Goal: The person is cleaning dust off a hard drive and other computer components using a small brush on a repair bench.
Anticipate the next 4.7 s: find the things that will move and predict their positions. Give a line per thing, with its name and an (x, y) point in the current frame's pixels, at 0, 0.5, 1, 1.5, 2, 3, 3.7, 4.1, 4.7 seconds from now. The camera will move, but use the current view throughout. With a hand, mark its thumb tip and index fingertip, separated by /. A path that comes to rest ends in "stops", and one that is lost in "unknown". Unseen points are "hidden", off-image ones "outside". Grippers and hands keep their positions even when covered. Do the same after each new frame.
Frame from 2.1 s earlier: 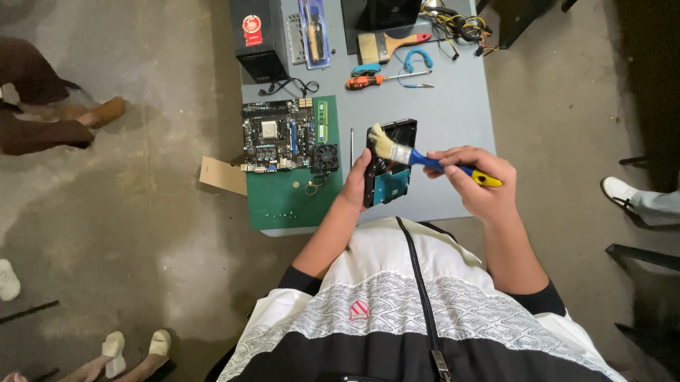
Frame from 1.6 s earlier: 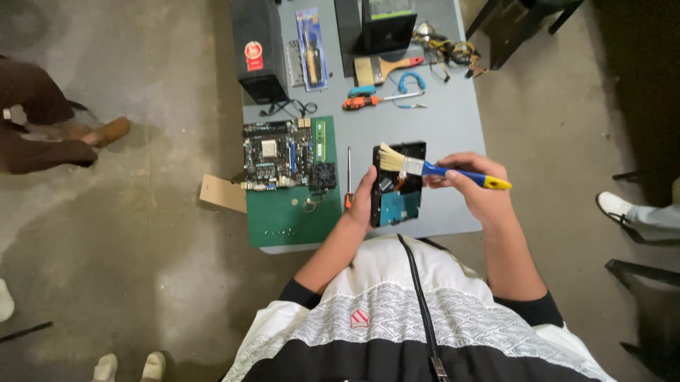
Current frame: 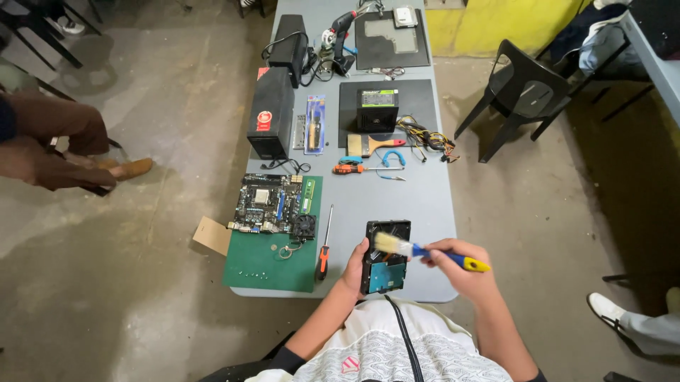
right hand: (431, 253)/(424, 249) (443, 247)/(437, 243) (436, 250)/(431, 246) (434, 252)/(430, 250) (431, 253)/(425, 252) (438, 251)/(430, 248) (442, 253)/(434, 255) (447, 250)/(440, 249) (435, 262)/(431, 266)

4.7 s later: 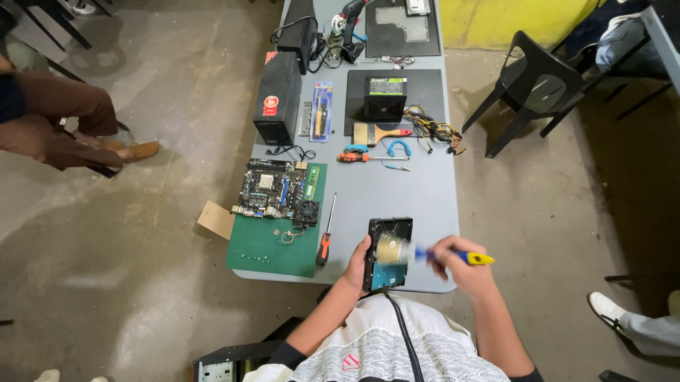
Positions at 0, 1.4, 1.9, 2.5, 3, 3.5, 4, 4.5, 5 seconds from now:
black hard drive with blue circuit board: (388, 255) (391, 247) (391, 246) (390, 247) (388, 243) (385, 233) (389, 234) (392, 237) (395, 239)
small brush with blue and yellow handle: (433, 255) (439, 243) (445, 236) (453, 235) (447, 238) (458, 230) (453, 224) (456, 227) (457, 230)
left hand: (369, 238)/(398, 236) (372, 229)/(403, 229) (370, 226)/(403, 225) (371, 224)/(402, 226) (368, 226)/(398, 226) (363, 216)/(394, 211) (369, 216)/(401, 212) (372, 218)/(402, 215) (374, 222)/(405, 222)
right hand: (437, 251)/(433, 255) (445, 239)/(439, 242) (449, 233)/(443, 234) (456, 234)/(449, 234) (448, 241)/(443, 245) (465, 227)/(457, 227) (457, 222)/(450, 222) (461, 224)/(452, 225) (462, 226)/(454, 228)

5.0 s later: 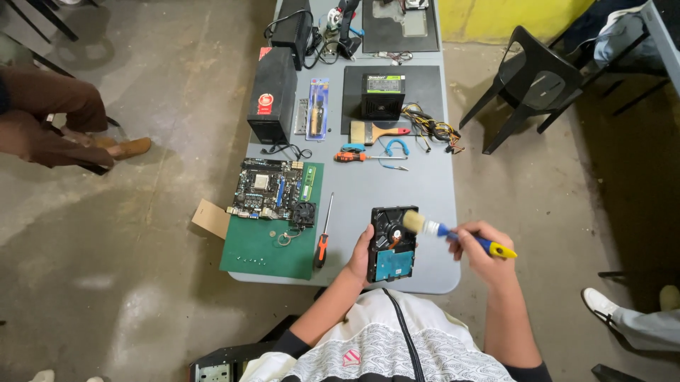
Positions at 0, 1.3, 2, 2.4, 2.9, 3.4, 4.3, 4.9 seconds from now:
black hard drive with blue circuit board: (393, 244) (392, 248) (394, 249) (393, 249) (394, 248) (394, 252) (390, 252) (393, 261)
small brush with blue and yellow handle: (457, 236) (446, 252) (438, 248) (433, 251) (440, 241) (456, 241) (444, 246) (450, 263)
left hand: (371, 227)/(404, 226) (372, 227)/(403, 225) (376, 234)/(405, 230) (373, 231)/(403, 227) (375, 230)/(401, 229) (378, 235)/(405, 232) (373, 236)/(398, 235) (379, 243)/(404, 244)
right hand: (461, 232)/(454, 233) (450, 245)/(444, 249) (441, 242)/(437, 245) (435, 245)/(430, 248) (447, 237)/(441, 238) (462, 241)/(456, 240) (450, 246)/(444, 242) (450, 260)/(447, 266)

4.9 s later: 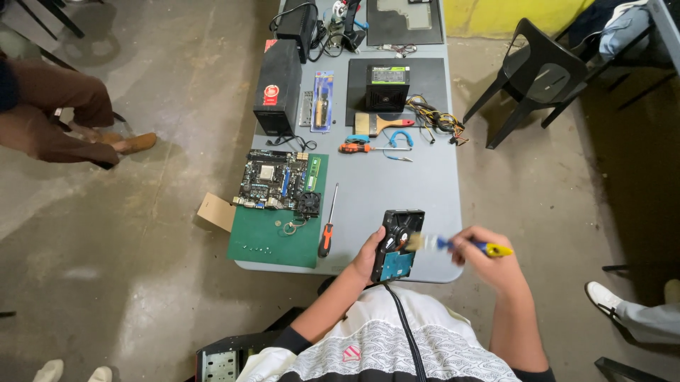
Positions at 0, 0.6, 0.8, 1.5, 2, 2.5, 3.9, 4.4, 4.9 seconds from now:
black hard drive with blue circuit board: (397, 246) (398, 242) (399, 242) (396, 238) (395, 238) (397, 234) (354, 214) stops
small brush with blue and yellow handle: (455, 245) (443, 243) (453, 234) (460, 229) (463, 226) (462, 226) (391, 212) (391, 206) (378, 226)
left hand: (384, 228)/(409, 229) (383, 224)/(407, 227) (384, 224)/(409, 224) (379, 221)/(404, 220) (380, 221)/(403, 220) (382, 219)/(407, 218) (336, 200)/(362, 200) (332, 199)/(357, 199) (334, 204)/(361, 203)
right hand: (455, 242)/(451, 248) (446, 240)/(440, 238) (457, 232)/(452, 230) (467, 228)/(461, 226) (468, 223)/(464, 222) (464, 225)/(458, 224) (396, 210)/(391, 210) (395, 204)/(387, 203) (380, 221)/(375, 224)

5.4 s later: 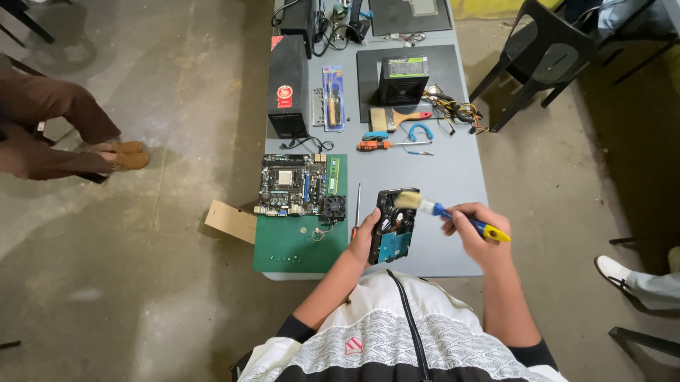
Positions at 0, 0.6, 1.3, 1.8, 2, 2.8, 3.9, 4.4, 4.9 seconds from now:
black hard drive with blue circuit board: (394, 226) (393, 228) (392, 228) (395, 225) (397, 221) (400, 219) (394, 219) (390, 217) (383, 195)
small brush with blue and yellow handle: (449, 214) (457, 217) (450, 217) (441, 211) (418, 218) (439, 210) (445, 231) (435, 239) (426, 242)
left hand: (378, 213)/(402, 209) (377, 219)/(401, 214) (375, 216)/(400, 213) (377, 209)/(402, 208) (378, 204)/(404, 204) (381, 203)/(407, 201) (376, 208)/(400, 206) (375, 201)/(398, 201) (361, 185)/(385, 182)
right hand: (455, 214)/(449, 214) (459, 218)/(456, 217) (455, 216)/(449, 215) (447, 213)/(442, 211) (421, 221)/(416, 215) (446, 211)/(440, 209) (449, 227)/(442, 229) (436, 237)/(429, 239) (426, 241)/(419, 241)

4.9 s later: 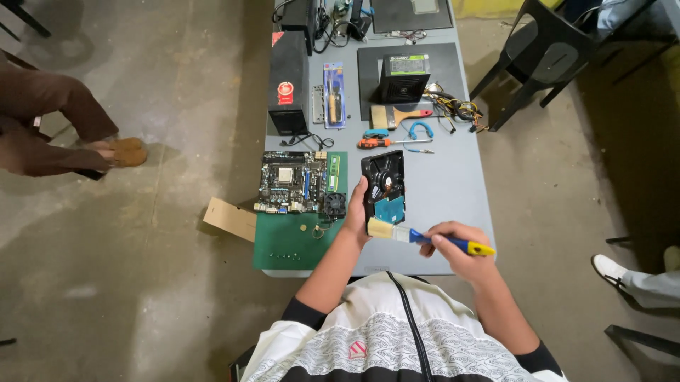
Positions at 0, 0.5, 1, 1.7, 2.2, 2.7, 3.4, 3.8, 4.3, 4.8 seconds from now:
black hard drive with blue circuit board: (385, 192) (379, 188) (376, 184) (370, 181) (371, 182) (372, 183) (378, 182) (384, 187) (385, 192) (389, 198)
small brush with blue and yellow handle: (428, 239) (433, 231) (440, 229) (437, 240) (431, 239) (440, 228) (451, 226) (453, 222) (436, 229) (449, 234)
left hand: (363, 182)/(386, 179) (358, 174)/(382, 167) (353, 169)/(380, 162) (340, 171)/(369, 159) (339, 170)/(368, 162) (339, 173)/(371, 165) (355, 166)/(384, 159) (362, 174)/(392, 169) (366, 178)/(394, 176) (371, 185)/(396, 179)
right hand: (428, 237)/(422, 237) (438, 229)/(431, 230) (446, 229)/(440, 227) (441, 240)/(434, 239) (435, 239)/(428, 236) (444, 229)/(439, 225) (455, 223)/(448, 225) (458, 219)/(452, 219) (439, 224)/(434, 227) (449, 228)/(447, 234)

